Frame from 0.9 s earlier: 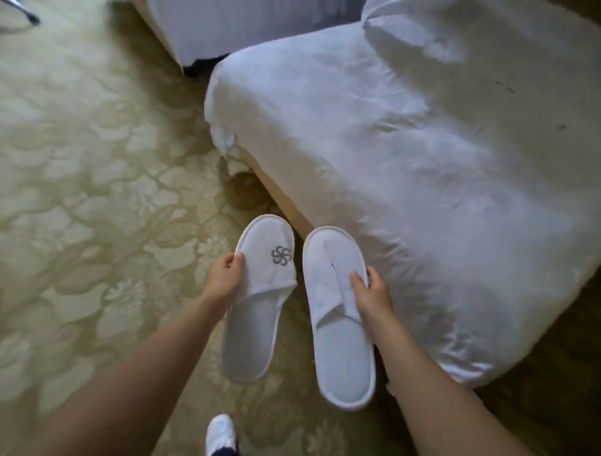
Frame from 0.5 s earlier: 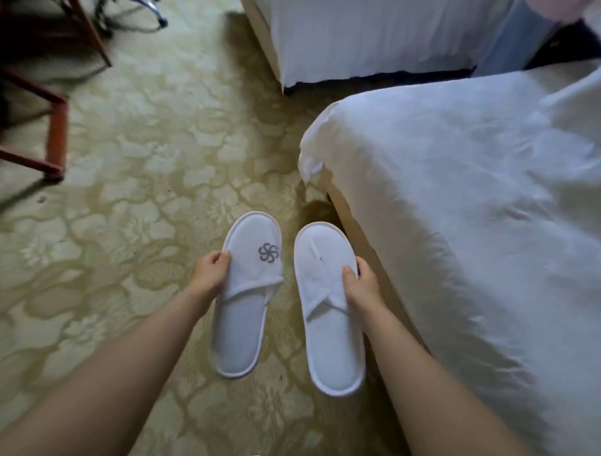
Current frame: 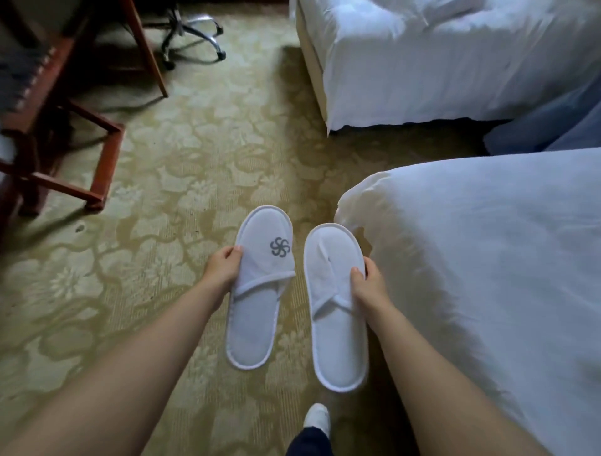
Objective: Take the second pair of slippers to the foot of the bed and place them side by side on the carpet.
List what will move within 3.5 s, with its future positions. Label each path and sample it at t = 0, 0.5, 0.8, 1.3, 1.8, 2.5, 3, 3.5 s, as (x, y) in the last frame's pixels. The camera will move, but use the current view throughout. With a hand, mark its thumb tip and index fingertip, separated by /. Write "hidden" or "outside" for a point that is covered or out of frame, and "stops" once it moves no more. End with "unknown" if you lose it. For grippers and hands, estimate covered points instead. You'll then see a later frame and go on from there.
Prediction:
white slipper with flower logo: (259, 287) (305, 177) (301, 120) (322, 89) (362, 103) (353, 175) (345, 201) (344, 201)
plain white slipper with creased top: (335, 306) (357, 196) (349, 138) (366, 107) (395, 121) (378, 179) (366, 204) (366, 200)
left hand: (238, 245)/(246, 248) (283, 154)/(289, 163) (286, 106)/(292, 112) (307, 83)/(311, 85) (349, 102)/(350, 102) (344, 170)/(342, 171) (334, 197)/(333, 199) (333, 190)/(326, 193)
right hand: (354, 268)/(354, 259) (370, 164)/(372, 163) (361, 113)/(363, 114) (378, 89)/(381, 89) (402, 108)/(402, 111) (383, 167)/(385, 170) (374, 194)/(373, 196) (369, 192)/(372, 192)

